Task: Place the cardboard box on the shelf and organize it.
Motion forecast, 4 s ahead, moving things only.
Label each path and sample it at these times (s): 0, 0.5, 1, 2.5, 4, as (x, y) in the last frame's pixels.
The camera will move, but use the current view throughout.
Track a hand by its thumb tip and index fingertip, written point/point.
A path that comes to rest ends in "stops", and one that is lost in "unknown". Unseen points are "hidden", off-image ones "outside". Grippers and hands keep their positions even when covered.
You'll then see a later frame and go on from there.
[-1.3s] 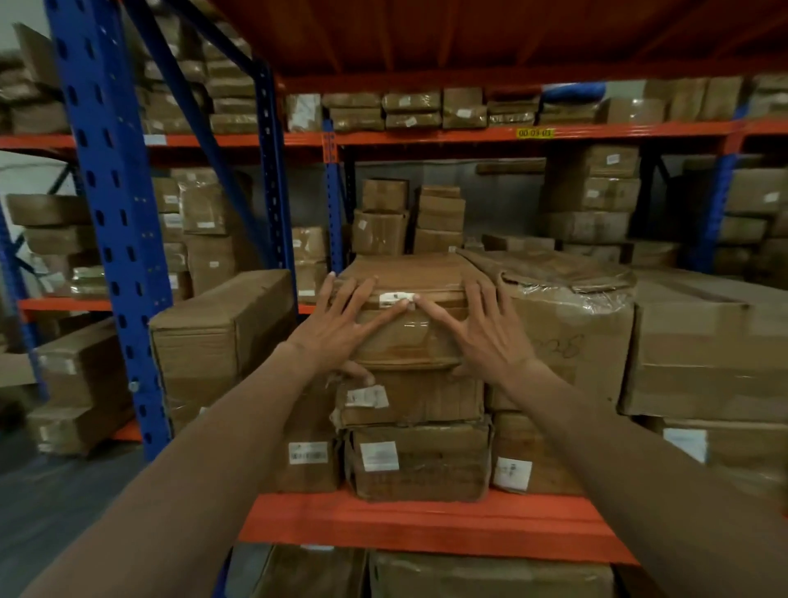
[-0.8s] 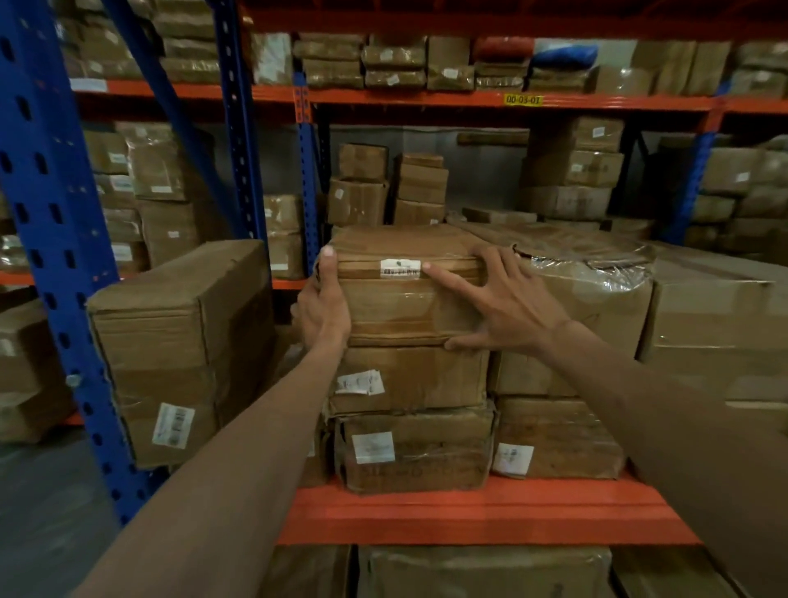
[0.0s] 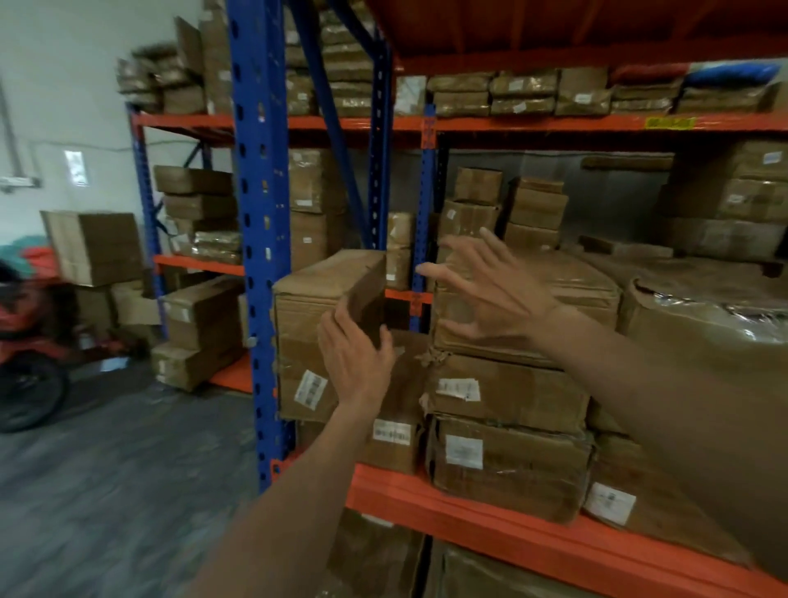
long narrow cardboard box with a barcode label: (326, 327) (313, 330) (343, 326) (353, 332) (348, 354)
left hand: (384, 328)/(339, 300) (353, 373)/(264, 355) (361, 386)/(316, 324) (357, 406)/(341, 328) (313, 403)/(341, 351)
right hand: (445, 323)/(426, 263) (349, 306)/(280, 273) (368, 326)/(336, 291) (395, 386)/(398, 298) (375, 405)/(384, 359)

